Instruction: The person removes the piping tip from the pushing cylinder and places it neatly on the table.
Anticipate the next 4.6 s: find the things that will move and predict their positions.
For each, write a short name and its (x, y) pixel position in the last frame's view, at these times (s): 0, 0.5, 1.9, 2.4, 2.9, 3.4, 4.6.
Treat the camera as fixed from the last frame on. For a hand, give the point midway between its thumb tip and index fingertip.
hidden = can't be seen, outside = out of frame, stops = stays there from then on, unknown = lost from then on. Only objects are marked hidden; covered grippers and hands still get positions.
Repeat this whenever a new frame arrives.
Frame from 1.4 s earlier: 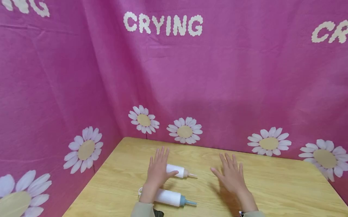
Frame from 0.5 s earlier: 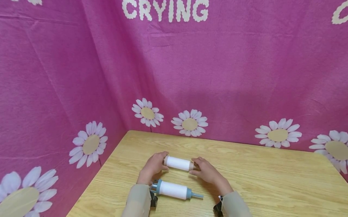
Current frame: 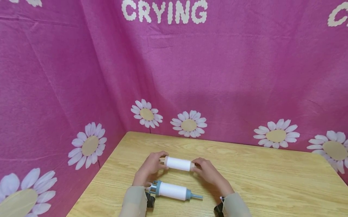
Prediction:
white piping cylinder with pink plunger: (178, 164) (182, 161) (218, 169) (222, 171) (219, 170) (218, 170) (215, 167)
pink screw ring: (192, 166) (197, 164) (236, 172) (240, 173) (237, 172) (234, 173) (233, 169)
thin pink piping tip: (200, 167) (202, 165) (242, 173) (246, 175) (241, 173) hidden (241, 171)
left hand: (171, 159) (175, 157) (207, 163) (211, 165) (208, 164) (207, 164) (205, 162)
right hand: (192, 164) (197, 161) (234, 168) (238, 170) (239, 164) (234, 169) (233, 164)

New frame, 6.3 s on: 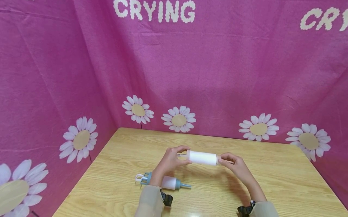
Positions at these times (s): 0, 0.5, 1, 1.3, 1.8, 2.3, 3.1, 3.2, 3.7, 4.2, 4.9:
white piping cylinder with pink plunger: (202, 158) (202, 157) (201, 157) (200, 157) (199, 157) (198, 160) (196, 165) stops
left hand: (193, 153) (192, 153) (191, 153) (190, 153) (189, 152) (189, 155) (187, 161) (186, 161) (186, 157) (199, 155) (212, 160)

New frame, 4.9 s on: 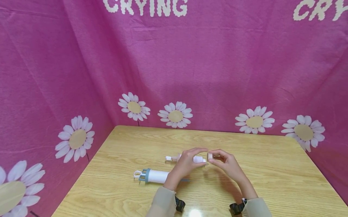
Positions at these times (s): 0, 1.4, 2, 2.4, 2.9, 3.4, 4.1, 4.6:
pink screw ring: (210, 156) (206, 157) (205, 159) (205, 157) (209, 154) (212, 155) (227, 156) (236, 157)
thin pink piping tip: (216, 157) (210, 159) (209, 160) (203, 157) (202, 156) (197, 155) (206, 155) (212, 156)
left hand: (209, 155) (205, 155) (205, 156) (205, 154) (202, 153) (199, 153) (206, 153) (213, 154)
right hand: (210, 154) (212, 157) (210, 158) (207, 153) (209, 152) (212, 152) (227, 153) (236, 154)

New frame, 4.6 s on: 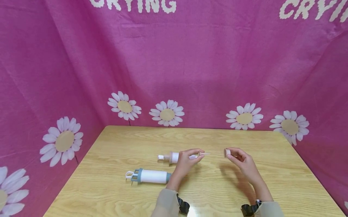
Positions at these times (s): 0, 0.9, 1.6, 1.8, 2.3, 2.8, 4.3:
pink screw ring: (227, 153) (245, 156) (244, 158) (245, 159) (244, 162) (245, 166) (245, 165)
thin pink piping tip: (204, 154) (217, 157) (222, 157) (222, 158) (224, 159) (224, 160) (222, 163)
left hand: (205, 151) (218, 154) (222, 155) (223, 155) (224, 157) (225, 158) (222, 164)
right hand: (227, 151) (244, 154) (243, 154) (242, 154) (241, 159) (241, 163) (241, 164)

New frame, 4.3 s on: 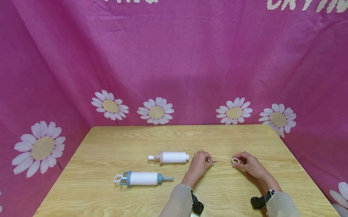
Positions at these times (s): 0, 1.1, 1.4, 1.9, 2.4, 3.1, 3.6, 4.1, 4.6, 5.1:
white and blue piping cylinder: (144, 178) (144, 178) (144, 178) (144, 178) (144, 178) (144, 178) (142, 179) (144, 177) (150, 174) (165, 174)
left hand: (213, 160) (212, 157) (212, 153) (199, 154) (173, 158) (140, 170) (137, 174) (138, 173) (143, 170) (157, 169)
right hand: (232, 159) (233, 157) (234, 153) (221, 154) (201, 158) (171, 170) (162, 176) (164, 173) (170, 169) (185, 168)

